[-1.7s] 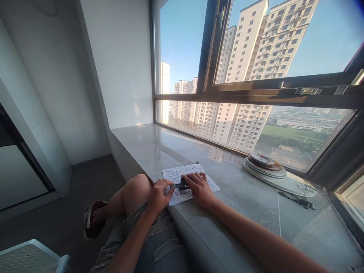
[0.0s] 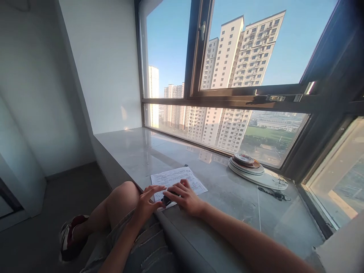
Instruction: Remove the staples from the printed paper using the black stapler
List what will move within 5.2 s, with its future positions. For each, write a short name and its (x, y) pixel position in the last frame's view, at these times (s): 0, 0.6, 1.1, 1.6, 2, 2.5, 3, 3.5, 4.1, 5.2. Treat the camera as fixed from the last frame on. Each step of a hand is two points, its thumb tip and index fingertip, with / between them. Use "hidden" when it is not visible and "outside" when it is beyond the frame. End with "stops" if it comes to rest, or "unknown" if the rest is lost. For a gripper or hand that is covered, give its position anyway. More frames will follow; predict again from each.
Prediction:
black stapler: (169, 198) (167, 197) (206, 168) (199, 172) (199, 173) (196, 173) (196, 173) (196, 174) (195, 176) (191, 183)
printed paper sheet: (177, 185) (177, 185) (177, 185) (177, 185) (177, 185) (177, 185) (177, 185) (177, 185) (177, 185) (196, 191)
left hand: (166, 202)/(164, 187) (163, 196)/(162, 187) (162, 191)/(159, 182) (161, 192)/(160, 183) (160, 192)/(160, 185) (161, 192)/(161, 186) stops
right hand: (173, 199)/(163, 193) (170, 198)/(161, 193) (208, 167)/(203, 162) (201, 172)/(196, 166) (199, 174)/(195, 168) (198, 173)/(192, 169) (197, 173)/(192, 170) (197, 173)/(191, 170) (198, 177)/(189, 173) (191, 185)/(191, 181)

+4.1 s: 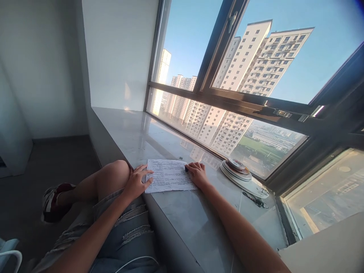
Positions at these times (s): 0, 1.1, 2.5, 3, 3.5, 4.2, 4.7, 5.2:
black stapler: (188, 169) (184, 175) (161, 176) (161, 176) (171, 177) (168, 175) (167, 174) (161, 174)
printed paper sheet: (170, 175) (186, 182) (161, 182) (173, 183) stops
left hand: (152, 177)/(153, 173) (152, 176)/(155, 173) (137, 168)/(140, 167) (153, 181)/(160, 180) (150, 180)/(157, 179) (150, 166)/(154, 164) (147, 167)/(150, 165) (146, 164)/(151, 162)
right hand: (190, 170)/(183, 165) (182, 176)/(183, 173) (154, 163)/(153, 154) (167, 163)/(164, 162) (171, 176)/(171, 173) (180, 168)/(173, 169) (168, 176)/(167, 173) (167, 181)/(159, 175)

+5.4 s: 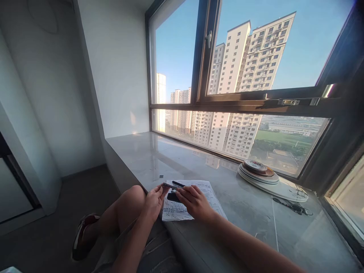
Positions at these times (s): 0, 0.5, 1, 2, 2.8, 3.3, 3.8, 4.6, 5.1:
printed paper sheet: (191, 200) (191, 200) (191, 200) (191, 200) (191, 200) (191, 200) (191, 200) (191, 200) (211, 207)
left hand: (162, 188)/(164, 184) (168, 189)/(167, 188) (178, 198)/(180, 197) (158, 182)/(163, 179) (166, 195)/(170, 194) (167, 194)/(170, 194) (164, 194)/(166, 191) (161, 190)/(161, 190) (162, 192)/(164, 195)
right hand: (183, 198)/(175, 193) (181, 194)/(182, 183) (181, 201)/(176, 201) (209, 176)/(205, 175) (184, 200)/(179, 190) (184, 200)/(179, 190) (184, 199)/(179, 190) (180, 197)/(179, 189) (203, 188)/(204, 196)

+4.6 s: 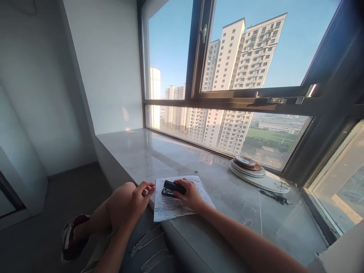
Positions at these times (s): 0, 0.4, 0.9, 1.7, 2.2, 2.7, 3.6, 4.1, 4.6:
black stapler: (173, 190) (166, 192) (166, 192) (166, 192) (166, 192) (166, 192) (166, 192) (168, 192) (211, 180)
printed paper sheet: (182, 197) (203, 200) (206, 194) (168, 197) (181, 195) stops
small strip of staples: (197, 172) (197, 172) (181, 172) (158, 172) stops
left hand: (154, 186)/(155, 185) (156, 188)/(158, 190) (154, 186)/(157, 190) (143, 182)/(146, 184) (156, 196)/(159, 197) (170, 217)/(174, 217) (170, 221)/(173, 217) stops
right hand: (173, 191)/(173, 184) (195, 183)/(197, 190) (192, 178)/(189, 174) (160, 179)/(158, 172) (175, 177)/(172, 174) (174, 177)/(173, 176) (175, 176)/(173, 176) (166, 189)/(165, 181) (212, 176)/(209, 174)

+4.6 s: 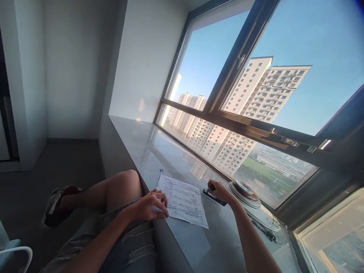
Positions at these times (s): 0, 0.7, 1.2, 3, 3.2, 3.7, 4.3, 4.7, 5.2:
black stapler: (214, 193) (214, 198) (209, 198) (220, 196) (215, 185) (180, 187) (180, 188) (176, 189) (173, 188)
left hand: (167, 219)/(170, 217) (167, 216)/(170, 216) (168, 216)/(170, 216) (168, 216)/(172, 215) (169, 211)/(174, 215) (165, 186)/(166, 190) (159, 180)/(159, 179) (157, 180)/(158, 177) (156, 180)/(155, 178)
right hand: (212, 191)/(209, 188) (200, 187)/(202, 193) (196, 184)/(197, 191) (216, 198)/(216, 196) (209, 183)/(211, 185) (177, 183)/(176, 186) (184, 182)/(181, 188) (174, 193)/(171, 185) (177, 192)/(169, 186)

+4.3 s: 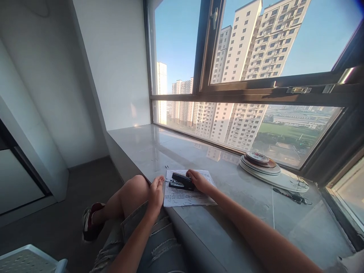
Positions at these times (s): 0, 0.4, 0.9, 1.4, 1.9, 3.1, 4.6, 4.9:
black stapler: (182, 181) (178, 183) (175, 183) (176, 184) (163, 188) (163, 188) (163, 188) (172, 184)
left hand: (163, 178)/(164, 177) (161, 179)/(162, 176) (160, 179)/(159, 178) (151, 176)/(146, 179) (168, 184)/(163, 181) (155, 183)/(156, 187) (156, 183)/(158, 180) (160, 185)/(162, 182)
right hand: (189, 173)/(188, 179) (181, 187)/(176, 180) (183, 185)/(172, 182) (179, 183)/(177, 173) (164, 192)/(160, 188) (170, 168)/(172, 167) (160, 177)/(162, 176) (177, 182)/(179, 175)

